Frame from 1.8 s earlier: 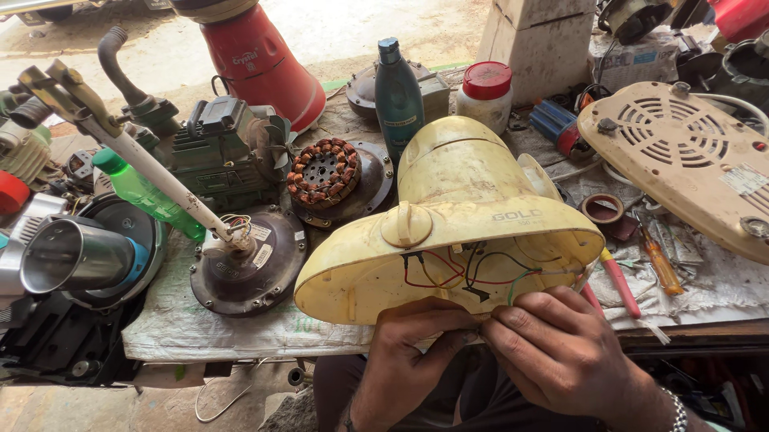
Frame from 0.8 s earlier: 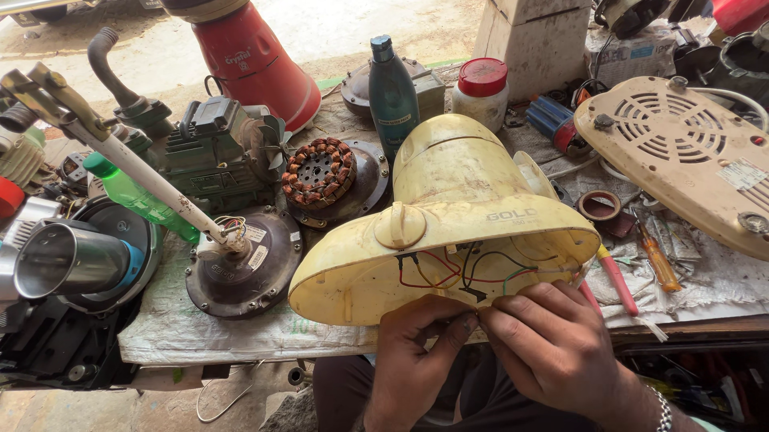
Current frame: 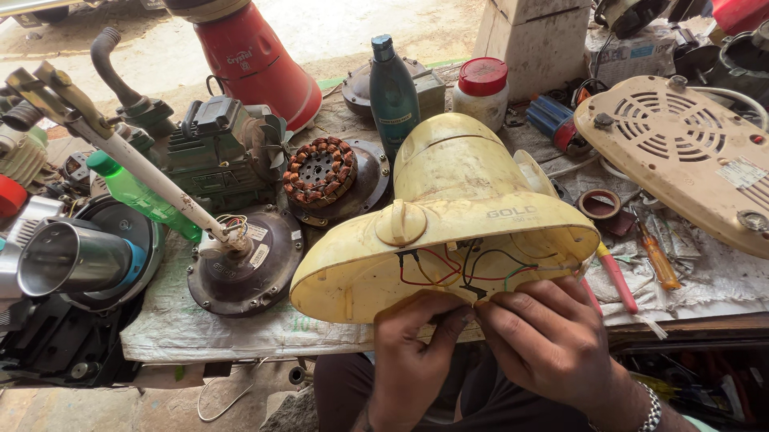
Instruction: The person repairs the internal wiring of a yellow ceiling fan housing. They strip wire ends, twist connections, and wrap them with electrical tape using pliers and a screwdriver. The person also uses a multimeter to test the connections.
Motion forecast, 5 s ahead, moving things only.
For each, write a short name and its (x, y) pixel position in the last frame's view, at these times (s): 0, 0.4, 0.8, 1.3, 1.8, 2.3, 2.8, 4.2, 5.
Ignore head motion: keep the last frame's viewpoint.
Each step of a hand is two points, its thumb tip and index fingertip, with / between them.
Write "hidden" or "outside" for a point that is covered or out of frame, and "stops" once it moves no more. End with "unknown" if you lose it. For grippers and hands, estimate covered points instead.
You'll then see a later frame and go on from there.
orange-handled screwdriver: (655, 256) (655, 256) (655, 256) (655, 256) (655, 256) (655, 256) (655, 256) (751, 267) (512, 259)
bunch of thin coloured wires: (469, 270) (469, 259) (469, 258) (468, 261) (470, 258) (469, 261) (470, 259) (489, 256) (468, 254)
left hand: (465, 315)/(463, 303) (471, 289)/(476, 282) (476, 292)/(478, 288) (478, 295)/(477, 284) (477, 297)/(476, 285) (474, 296)/(474, 283) (480, 294)/(476, 282) (485, 272)/(488, 260) (488, 275)/(479, 275)
right hand: (485, 317)/(482, 300) (489, 297)/(492, 281) (493, 296)/(488, 285) (490, 302)/(495, 289) (503, 301)/(487, 293) (488, 302)/(499, 289) (492, 299)/(492, 282) (704, 287)/(709, 271) (498, 268)/(509, 254)

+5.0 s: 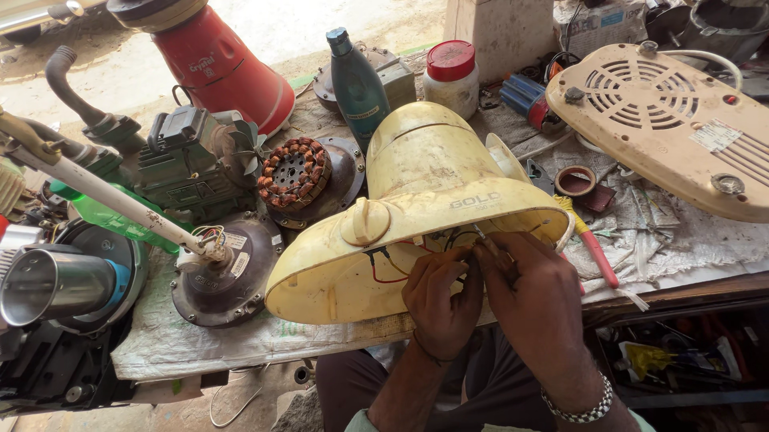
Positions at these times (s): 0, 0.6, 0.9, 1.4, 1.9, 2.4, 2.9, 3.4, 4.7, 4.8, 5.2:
orange-handled screwdriver: (490, 245) (492, 240) (494, 240) (494, 241) (490, 241) (490, 237) (490, 235) (489, 234) (502, 242) (505, 251) (510, 275)
left hand: (473, 261)/(463, 263) (466, 259)/(452, 239) (467, 255)/(457, 240) (468, 256)/(463, 244) (468, 255)/(463, 244) (464, 246)/(448, 225) (467, 267)/(457, 238) (460, 255)/(443, 221) (470, 230)/(451, 214) stops
right hand: (482, 253)/(492, 239) (473, 228)/(494, 211) (474, 229)/(505, 201) (476, 228)/(506, 203) (476, 229)/(486, 224) (473, 227)/(486, 221) (469, 225)/(484, 215) (475, 226)/(487, 218) (484, 240)/(503, 214) (486, 259)/(509, 229) (503, 281)/(508, 250)

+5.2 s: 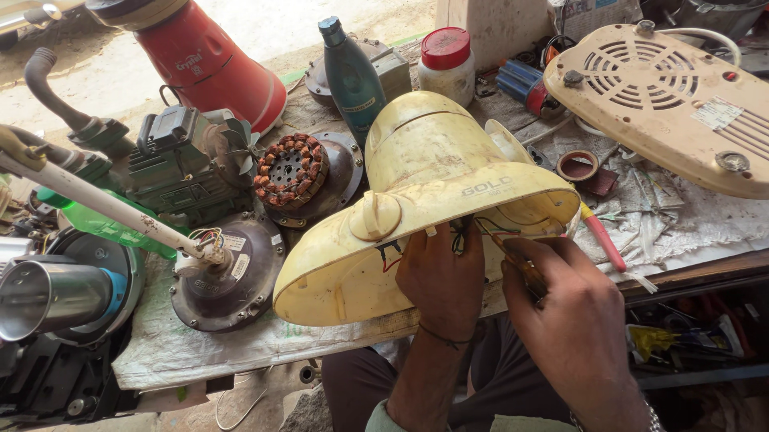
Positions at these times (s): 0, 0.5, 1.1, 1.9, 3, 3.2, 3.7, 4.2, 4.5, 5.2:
orange-handled screwdriver: (519, 264) (515, 262) (508, 255) (534, 277) (524, 305) (533, 283) (517, 292) (584, 325) (570, 305) (520, 322)
bunch of thin coloured wires: (460, 238) (459, 239) (456, 238) (454, 252) (466, 257) (468, 258) (467, 255) (471, 254) (469, 256) (461, 257)
left hand: (471, 217)/(450, 207) (471, 220)/(450, 212) (468, 222)/(452, 210) (456, 284)/(435, 273) (490, 298)/(483, 287) (483, 301)/(477, 279) (463, 276)/(458, 263) (473, 264)/(477, 263) (449, 260)/(459, 257) (457, 255)/(454, 250)
right hand: (509, 271)/(513, 238) (504, 264)/(506, 240) (498, 251)/(495, 228) (519, 284)/(533, 268) (511, 296)/(514, 269) (521, 286)/(521, 256) (506, 297)/(512, 273) (538, 300)/(550, 296) (538, 288)/(533, 278) (500, 280)/(493, 242)

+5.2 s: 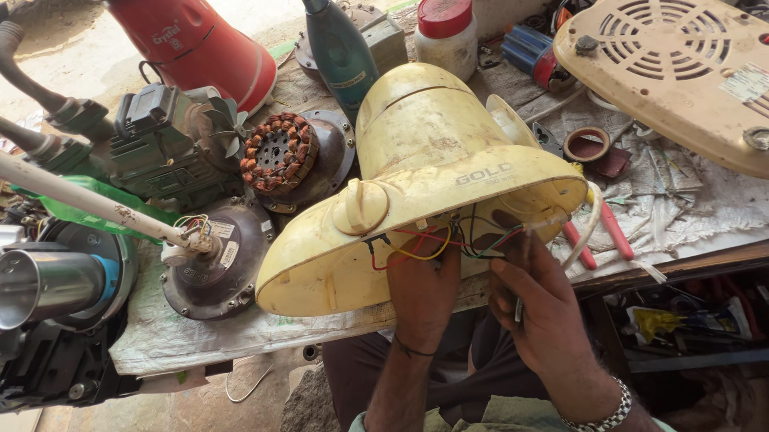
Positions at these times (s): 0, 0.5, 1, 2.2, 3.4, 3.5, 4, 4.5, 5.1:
orange-handled screwdriver: (519, 308) (507, 268) (526, 290) (515, 246) (523, 257) (524, 257) (515, 259) stops
left hand: (456, 239)/(452, 234) (465, 240)/(458, 237) (469, 229)/(459, 224) (481, 213)/(463, 204) (480, 212)/(461, 201) (477, 212)/(462, 203) (480, 221)/(468, 209) (476, 217)/(467, 208) (479, 214)/(469, 202)
right hand: (500, 266)/(493, 225) (485, 276)/(482, 248) (517, 292)/(521, 274) (521, 265)/(529, 246) (513, 252)/(522, 236) (510, 252)/(518, 236) (504, 256)/(515, 236) (502, 255)/(513, 235) (497, 251)/(503, 228)

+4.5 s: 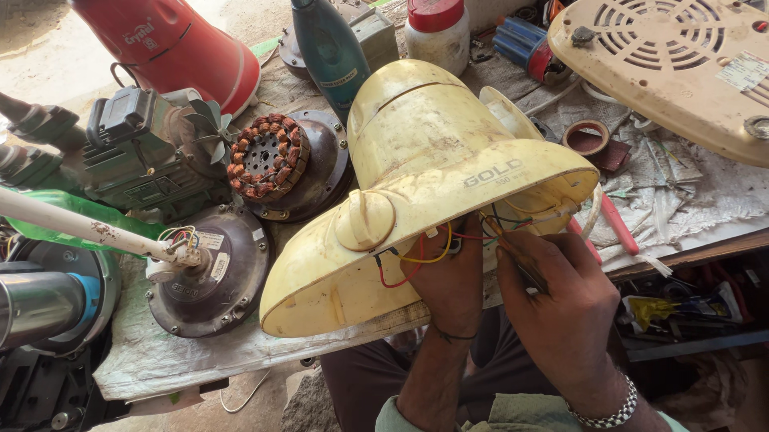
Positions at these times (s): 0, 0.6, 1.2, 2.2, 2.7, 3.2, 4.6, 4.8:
yellow plastic appliance housing: (425, 190) (428, 188) (438, 181) (419, 150) (412, 141) (415, 161) (421, 168) (419, 170)
bunch of thin coloured wires: (458, 238) (460, 234) (463, 225) (454, 198) (451, 194) (448, 202) (454, 208) (453, 210)
left hand: (475, 215)/(465, 206) (478, 212)/(467, 200) (479, 206)/(468, 200) (472, 185)/(462, 184) (468, 183)/(455, 184) (463, 193)/(454, 196) (468, 196)/(461, 199) (469, 197)/(459, 198)
right hand: (504, 253)/(515, 233) (499, 250)/(505, 227) (498, 239)/(509, 223) (492, 212)/(495, 196) (496, 204)/(503, 194) (488, 211)/(489, 198) (493, 216)/(500, 201) (485, 214)/(498, 198)

